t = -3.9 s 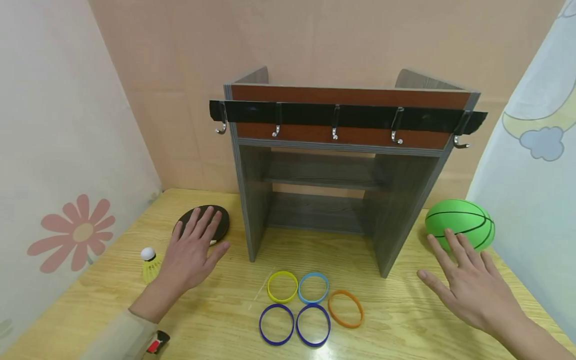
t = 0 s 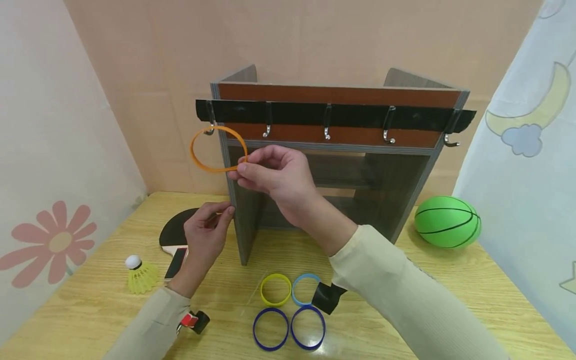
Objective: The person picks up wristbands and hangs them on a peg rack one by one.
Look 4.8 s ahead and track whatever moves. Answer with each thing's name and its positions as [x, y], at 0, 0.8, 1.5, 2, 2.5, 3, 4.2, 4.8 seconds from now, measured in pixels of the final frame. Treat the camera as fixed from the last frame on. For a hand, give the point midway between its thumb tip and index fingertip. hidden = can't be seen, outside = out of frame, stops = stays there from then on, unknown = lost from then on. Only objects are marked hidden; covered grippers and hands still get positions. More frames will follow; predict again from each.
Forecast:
light blue wristband: [306, 289] [306, 289] [306, 289] [306, 289] [306, 289] [307, 290] [314, 289] [319, 277]
right hand: [245, 165] [250, 168] [300, 237] [326, 273] [330, 289] [324, 288] [332, 285] [341, 277]

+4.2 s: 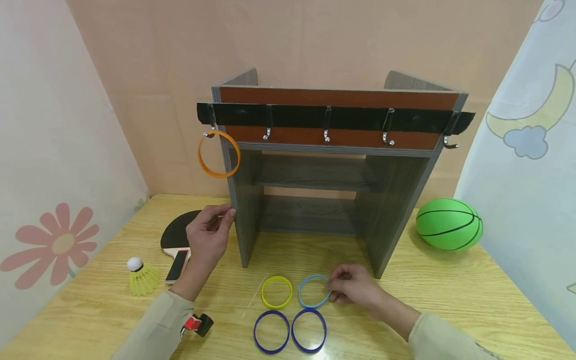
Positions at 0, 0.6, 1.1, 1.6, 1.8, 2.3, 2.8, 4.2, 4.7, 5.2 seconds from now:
light blue wristband: [314, 291] [319, 279] [317, 245] [310, 219] [299, 209] [269, 177] [264, 149] [267, 157] stops
right hand: [333, 287] [341, 279] [342, 250] [338, 220] [327, 208] [302, 179] [296, 156] [305, 196] [316, 255] [326, 291]

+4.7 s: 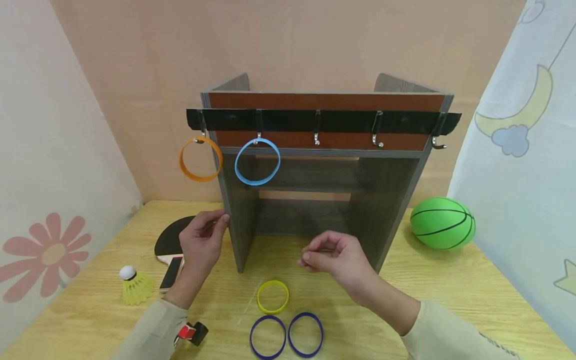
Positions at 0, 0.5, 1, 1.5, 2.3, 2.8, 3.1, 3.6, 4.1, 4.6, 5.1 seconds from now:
dark blue wristband: [305, 334] [305, 334] [305, 334] [305, 334] [306, 334] [306, 334] [307, 334] [310, 333] [316, 331] [322, 325] [325, 282]
right hand: [310, 258] [321, 294] [324, 314] [320, 318] [318, 325] [317, 324] [319, 323] [322, 321] [332, 321] [347, 321] [358, 289]

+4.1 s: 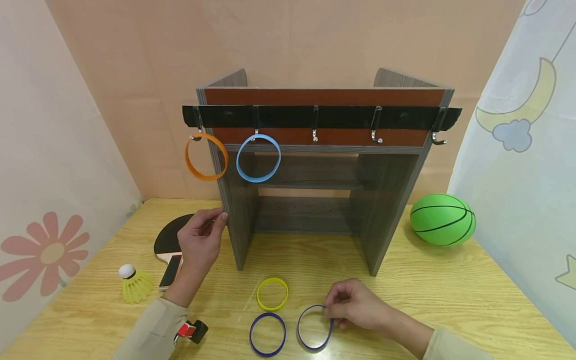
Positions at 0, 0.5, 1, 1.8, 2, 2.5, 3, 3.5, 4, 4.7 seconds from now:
dark blue wristband: [315, 328] [322, 323] [325, 279] [331, 217] [329, 209] [330, 171] [326, 156] [320, 154] [316, 159] [312, 159]
right hand: [332, 318] [347, 318] [357, 286] [362, 237] [360, 227] [359, 194] [355, 177] [346, 174] [341, 180] [329, 236]

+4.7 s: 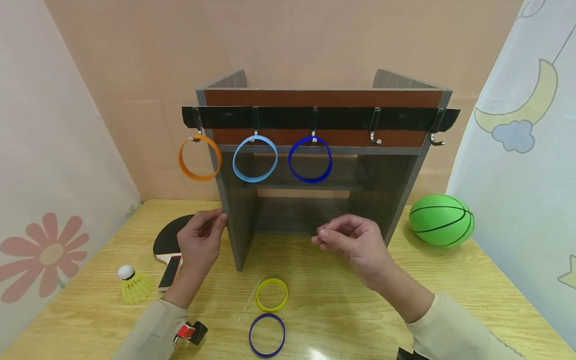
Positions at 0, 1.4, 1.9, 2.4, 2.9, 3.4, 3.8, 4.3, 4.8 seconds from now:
dark blue wristband: [266, 335] [266, 335] [266, 336] [267, 335] [269, 337] [286, 336] [302, 328] [325, 274] [351, 211]
right hand: [328, 236] [289, 327] [283, 329] [282, 331] [287, 331] [306, 331] [325, 323] [354, 280] [384, 226]

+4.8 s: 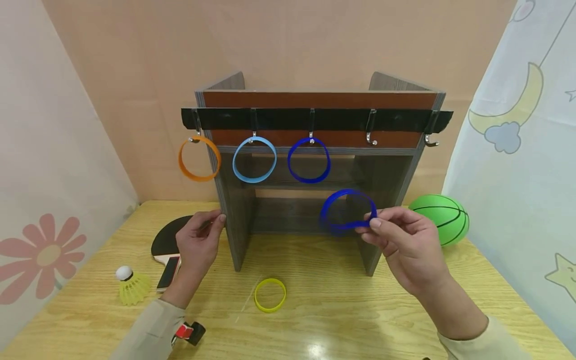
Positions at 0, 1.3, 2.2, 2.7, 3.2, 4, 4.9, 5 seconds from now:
dark blue wristband: [348, 211] [368, 160] stops
right hand: [380, 225] [392, 179] [374, 203] [317, 251] [292, 279] [286, 292] stops

